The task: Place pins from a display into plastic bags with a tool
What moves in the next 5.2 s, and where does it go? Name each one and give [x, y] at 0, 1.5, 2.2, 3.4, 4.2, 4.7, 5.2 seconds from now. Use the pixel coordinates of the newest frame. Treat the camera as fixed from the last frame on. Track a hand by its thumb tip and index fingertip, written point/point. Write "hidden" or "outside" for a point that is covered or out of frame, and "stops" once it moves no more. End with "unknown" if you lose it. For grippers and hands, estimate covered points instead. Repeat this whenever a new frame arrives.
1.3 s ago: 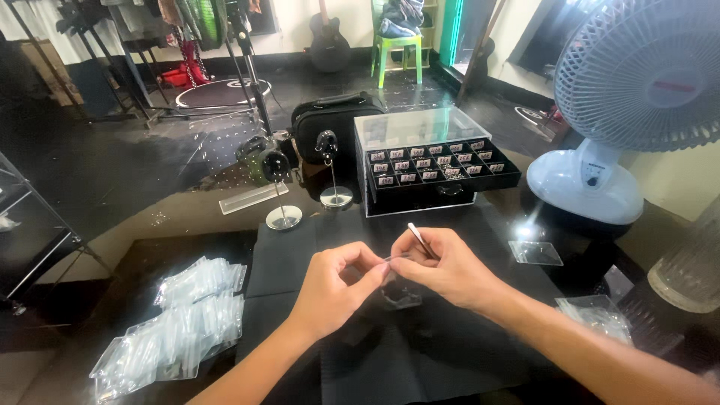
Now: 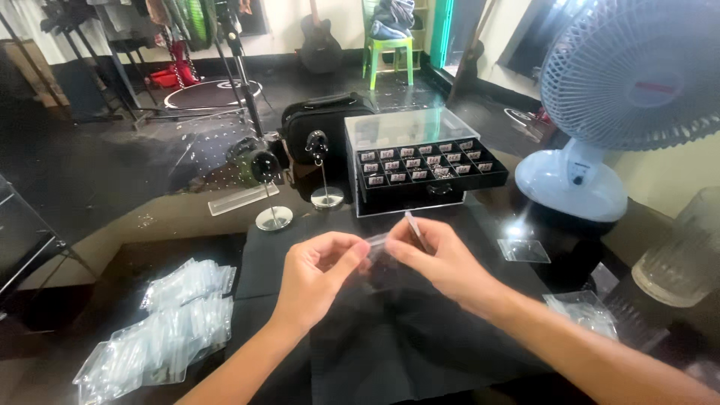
metal tweezers: [420, 234] [455, 262] [444, 271] [422, 248] [417, 243] [423, 241] [466, 231]
small clear zip bag: [382, 261] hidden hidden [529, 256] stops
small clear zip bag: hidden [191, 279] [198, 252] [382, 278] [389, 278] [377, 275] [375, 265]
left hand: [367, 247]/[370, 251] [177, 289]/[180, 277] [188, 240]/[201, 246] [383, 260]/[379, 258] [393, 266]/[377, 266] [385, 283]/[380, 266] [382, 274]/[385, 249]
right hand: [382, 245]/[382, 247] [442, 275]/[466, 278] [429, 284]/[442, 288] [394, 261]/[383, 267] [398, 263]/[387, 261] [387, 267]/[378, 260] [451, 191]/[414, 215]

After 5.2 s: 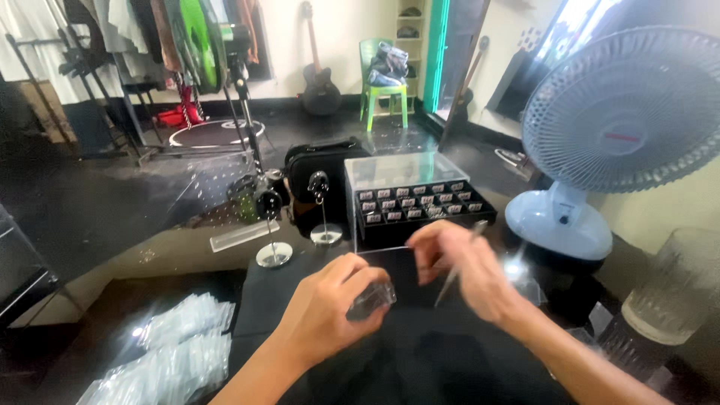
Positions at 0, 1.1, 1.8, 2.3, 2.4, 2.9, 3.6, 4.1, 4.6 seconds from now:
metal tweezers: [459, 266] [472, 203] [456, 223] [431, 256] [467, 239] [424, 266] [424, 264] [425, 268] [430, 262]
small clear zip bag: [374, 298] [377, 306] [373, 286] [373, 288] [370, 288] [392, 300] stops
tiny metal pin: hidden hidden [408, 236] [386, 272] hidden hidden hidden hidden hidden
left hand: [381, 307]/[384, 283] [385, 312]/[388, 294] [387, 301]/[380, 263] [392, 301]/[383, 264] [393, 300]/[380, 264] [380, 281]/[382, 282] [383, 279]/[386, 284] stops
right hand: [444, 229]/[410, 250] [450, 199]/[461, 213] [439, 214]/[452, 229] [411, 247]/[424, 267] [450, 225]/[443, 256] [397, 275]/[397, 285] [390, 277]/[394, 282] [388, 280]/[392, 287] [391, 275]/[392, 272]

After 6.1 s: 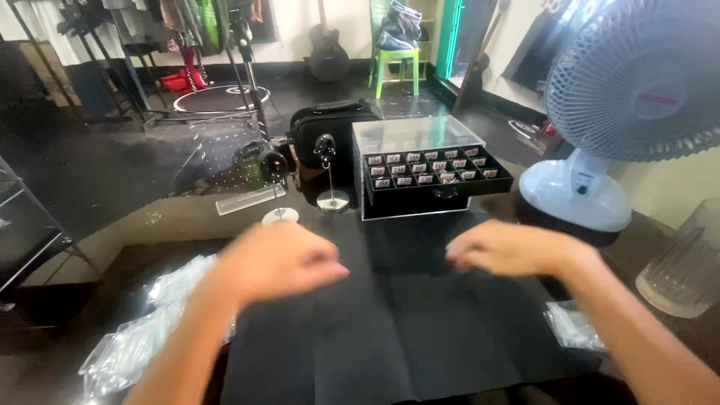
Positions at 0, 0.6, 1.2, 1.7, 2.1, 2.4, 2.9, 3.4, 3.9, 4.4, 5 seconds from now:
metal tweezers: [459, 254] [425, 300] [426, 280] [437, 285] hidden hidden hidden hidden hidden hidden [454, 284]
small clear zip bag: hidden [198, 272] [290, 258] [371, 282] [382, 303] [382, 304] [386, 290] [381, 279] [382, 282] [391, 288] [379, 237]
left hand: [341, 270]/[318, 281] [192, 272]/[191, 257] [313, 243]/[317, 242] [379, 264]/[380, 254] [396, 283]/[398, 277] [387, 280]/[386, 284] [385, 278]/[386, 276] [391, 287]/[396, 260] [397, 302]/[399, 259] [402, 310]/[411, 264] [394, 249]/[388, 230]
right hand: [459, 256]/[456, 272] [409, 308]/[441, 308] [413, 292]/[412, 284] [424, 285]/[425, 285] [400, 285]/[400, 302] [395, 284]/[399, 300] [393, 272]/[393, 286] [394, 275]/[396, 278] [391, 279]/[402, 284] [391, 290]/[394, 298] [417, 248]/[410, 250]

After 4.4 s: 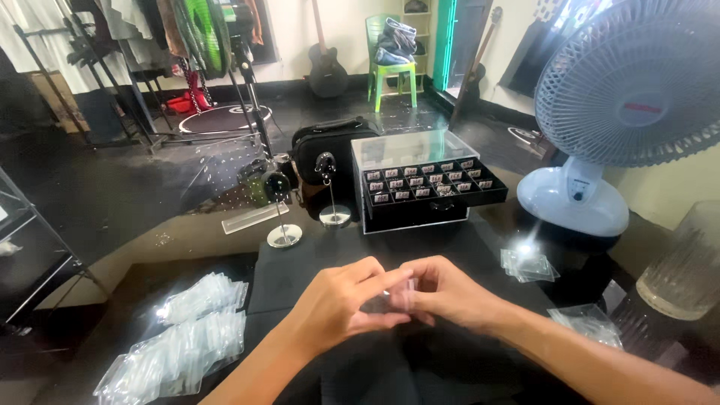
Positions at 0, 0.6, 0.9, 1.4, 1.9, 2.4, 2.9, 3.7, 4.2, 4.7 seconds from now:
metal tweezers: hidden [452, 291] [440, 291] [445, 226] [479, 152] [469, 164] [475, 161] [420, 224] [424, 218] hidden
small clear zip bag: [390, 297] [377, 248] [363, 261] [362, 266] [363, 269] [363, 272] [364, 272] [375, 273] [374, 270] [371, 267]
tiny metal pin: hidden hidden hidden hidden hidden hidden [444, 185] [390, 266] hidden hidden
left hand: [402, 318]/[408, 273] [392, 259]/[385, 240] [382, 265]/[373, 251] [377, 269]/[368, 254] [376, 274]/[369, 258] [377, 276]/[370, 261] [378, 279]/[371, 260] [387, 283]/[382, 267] [387, 279]/[382, 266] [385, 272]/[362, 264]
right hand: [390, 299]/[393, 306] [414, 256]/[408, 258] [430, 301]/[436, 296] [455, 205]/[453, 213] [471, 160]/[470, 153] [463, 171]/[458, 169] [468, 164]/[470, 161] [418, 226]/[418, 223] [423, 217]/[421, 216] [440, 291]/[440, 287]

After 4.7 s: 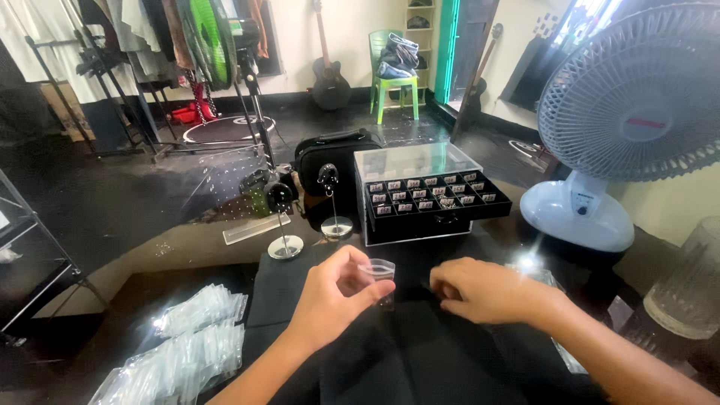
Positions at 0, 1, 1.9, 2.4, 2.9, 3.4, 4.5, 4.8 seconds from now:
small clear zip bag: [378, 281] [394, 303] [392, 304] [398, 297] [459, 299] [536, 280] [529, 282] [529, 282]
left hand: [392, 286]/[368, 278] [394, 285]/[388, 301] [387, 282]/[381, 304] [384, 276]/[392, 297] [391, 286]/[399, 301] [361, 277]/[357, 287] [196, 312]/[188, 296] [186, 295]/[185, 301]
right hand: [447, 306]/[448, 301] [399, 279]/[403, 286] [400, 276]/[404, 289] [408, 269]/[412, 283] [448, 291]/[444, 296] [515, 280]/[521, 265] [430, 318]/[453, 313] [431, 318]/[450, 316]

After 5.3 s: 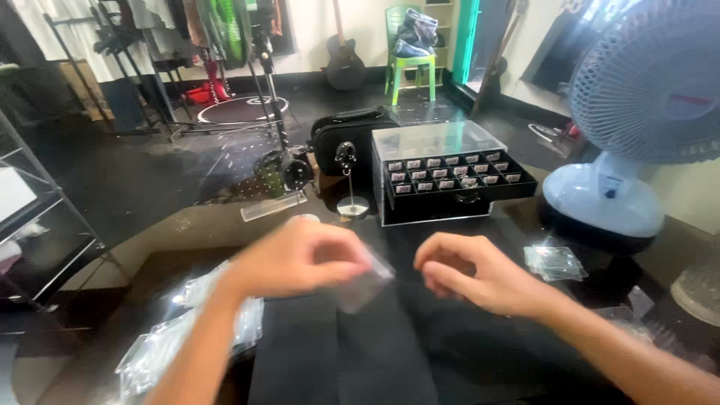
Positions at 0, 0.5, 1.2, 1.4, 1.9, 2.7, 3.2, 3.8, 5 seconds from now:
metal tweezers: [476, 296] [476, 296] [476, 296] [476, 296] [476, 296] [476, 296] [476, 296] [474, 291] [496, 148]
small clear zip bag: [363, 281] [412, 279] [402, 296] [410, 294] [408, 275] [417, 274] [415, 271] [399, 261] [396, 259]
left hand: [363, 270]/[373, 269] [423, 253]/[428, 235] [415, 270]/[408, 269] [422, 274]/[409, 272] [421, 296]/[419, 262] [432, 290]/[436, 257] [427, 283]/[431, 252] [415, 265]/[413, 243] [415, 264]/[405, 249]
right hand: [426, 270]/[415, 273] [423, 254]/[420, 264] [415, 271]/[413, 278] [417, 277]/[418, 280] [420, 273]/[417, 269] [422, 272]/[422, 270] [424, 267]/[430, 267] [461, 288]/[475, 290] [481, 158]/[488, 160]

